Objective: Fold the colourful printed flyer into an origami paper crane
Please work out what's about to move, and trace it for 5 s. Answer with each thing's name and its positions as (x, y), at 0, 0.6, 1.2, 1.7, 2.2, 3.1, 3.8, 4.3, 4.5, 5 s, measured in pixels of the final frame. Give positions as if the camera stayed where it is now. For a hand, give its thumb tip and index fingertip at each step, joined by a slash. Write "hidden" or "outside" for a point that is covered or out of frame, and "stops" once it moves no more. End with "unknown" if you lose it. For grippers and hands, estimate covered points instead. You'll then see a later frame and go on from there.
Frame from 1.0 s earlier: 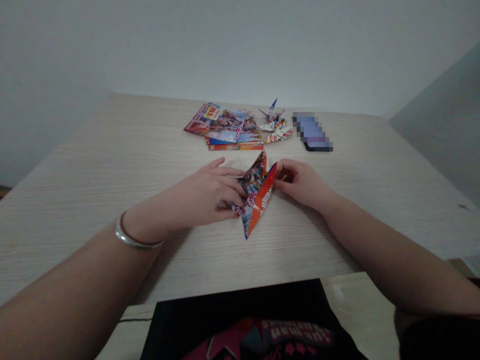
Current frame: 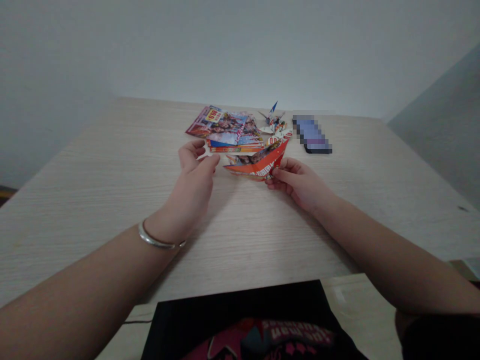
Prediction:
orange printed origami flyer: (257, 163) (264, 169) (252, 168) (254, 166) (256, 171) (255, 177) stops
left hand: (218, 156)/(205, 141) (260, 188)/(250, 140) (255, 175)/(250, 157) (250, 173)/(248, 170) (249, 176)/(242, 181) (248, 176)/(244, 178) (249, 177)/(245, 175) (253, 181)/(247, 180) stops
right hand: (267, 171)/(274, 172) (257, 181)/(257, 168) (258, 183)/(258, 174) (260, 177)/(260, 170) (259, 181)/(258, 175) (258, 184)/(258, 180) (261, 179)/(265, 170) (260, 179)/(263, 174) (262, 176)/(266, 172) (259, 182)/(254, 177)

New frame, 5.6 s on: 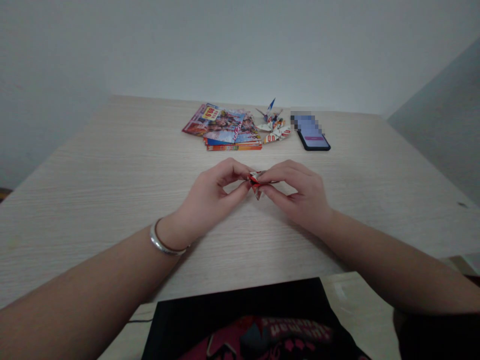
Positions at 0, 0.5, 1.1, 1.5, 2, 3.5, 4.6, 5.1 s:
orange printed origami flyer: (256, 184) (261, 187) (259, 190) (255, 187) (256, 197) (254, 174) (254, 170) (252, 167)
left hand: (253, 186)/(254, 181) (253, 186)/(258, 186) (252, 187)/(257, 189) (249, 180)/(251, 182) (255, 185)/(255, 187) (260, 190)/(259, 178) (256, 189)/(255, 193) (254, 190)/(251, 198)
right hand: (262, 186)/(254, 187) (263, 183)/(260, 186) (263, 186)/(255, 190) (261, 184)/(261, 183) (257, 184)/(261, 183) (254, 186)/(261, 179) (253, 185)/(254, 178) (253, 192)/(255, 179)

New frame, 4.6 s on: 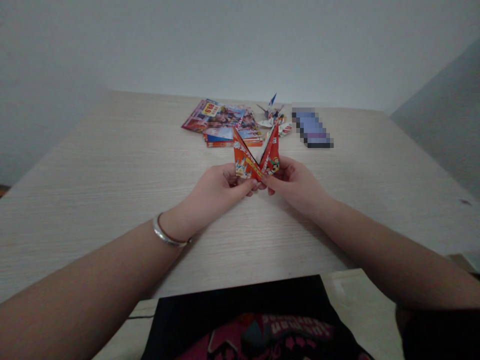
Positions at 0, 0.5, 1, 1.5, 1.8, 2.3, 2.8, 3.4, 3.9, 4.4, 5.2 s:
orange printed origami flyer: (257, 164) (254, 162) (255, 166) (255, 178) (256, 181) (258, 183) (259, 184) (253, 176) stops
left hand: (258, 183)/(257, 188) (256, 185)/(254, 193) (251, 166)/(252, 177) (255, 171)/(252, 172) (258, 177)/(254, 181) (255, 176)/(255, 183) (261, 186)/(262, 178) (256, 181)/(251, 157) (250, 185)/(249, 174) (248, 186)/(248, 187) (250, 200)/(258, 190)
right hand: (256, 180)/(257, 173) (256, 187)/(258, 174) (257, 175)/(261, 175) (254, 182)/(257, 179) (254, 182)/(260, 175) (255, 177)/(259, 175) (256, 176)/(266, 171) (254, 184)/(268, 174) (252, 188)/(256, 186) (249, 192)/(257, 184) (266, 190)/(262, 190)

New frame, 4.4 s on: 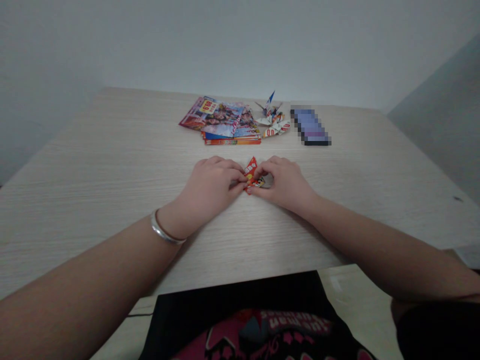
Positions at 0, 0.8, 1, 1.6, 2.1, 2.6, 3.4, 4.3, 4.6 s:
left hand: (246, 184)/(245, 184) (247, 197)/(256, 187) (249, 205)/(256, 187) (254, 216)/(261, 185) (256, 221)/(262, 185) (253, 214)/(261, 191) (249, 198)/(255, 181) (250, 197)/(259, 184) (248, 189)/(246, 165)
right hand: (247, 189)/(254, 181) (264, 188)/(259, 187) (266, 188)/(259, 188) (263, 175)/(255, 173) (265, 180)/(255, 159) (266, 175)/(255, 157) (263, 177)/(257, 169) (263, 183)/(259, 176) (259, 187)/(257, 178)

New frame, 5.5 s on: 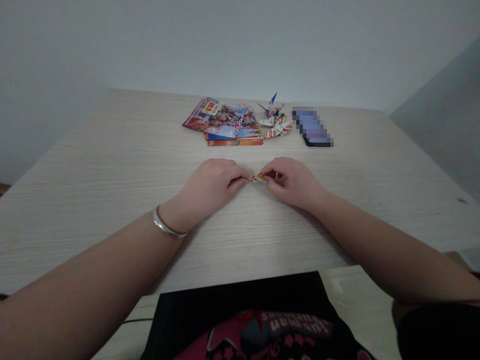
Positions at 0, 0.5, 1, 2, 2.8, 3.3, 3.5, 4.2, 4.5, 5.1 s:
left hand: (246, 180)/(244, 183) (246, 184)/(246, 186) (242, 182)/(244, 180) (241, 186)/(243, 184) (243, 186)/(241, 188) (242, 185)/(243, 187) (243, 186)/(242, 187) (242, 187)/(239, 189) (239, 186)/(234, 187) (245, 187)/(242, 186)
right hand: (268, 181)/(260, 179) (263, 183)/(258, 186) (260, 183)/(261, 181) (258, 184)/(256, 184) (260, 184)/(258, 185) (271, 184)/(269, 184) (269, 183)/(268, 184) (257, 187)/(257, 188) (262, 187)/(263, 188) (266, 183)/(262, 180)

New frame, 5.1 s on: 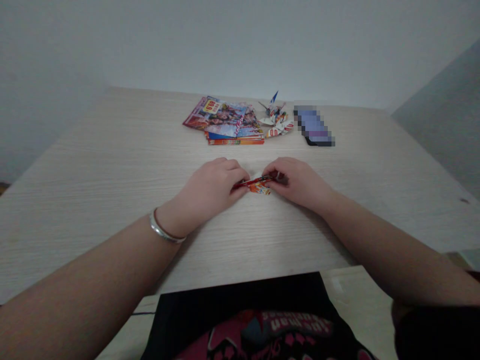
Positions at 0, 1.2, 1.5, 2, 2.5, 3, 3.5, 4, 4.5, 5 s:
orange printed origami flyer: (258, 183) (257, 183) (258, 182) (262, 170) (259, 171) (259, 173) (258, 163) stops
left hand: (247, 187)/(244, 186) (246, 186)/(249, 187) (245, 183)/(251, 184) (255, 193)/(259, 172) (255, 206)/(260, 178) (236, 192)/(237, 180) (249, 191)/(257, 173) (251, 193)/(255, 175) (250, 192)/(258, 171) (255, 194)/(254, 168)
right hand: (269, 182)/(264, 179) (264, 184)/(266, 186) (264, 183)/(262, 185) (273, 174)/(264, 175) (276, 182)/(262, 181) (285, 177)/(271, 178) (277, 180)/(262, 182) (277, 178)/(262, 177) (278, 181)/(260, 172) (265, 186)/(255, 162)

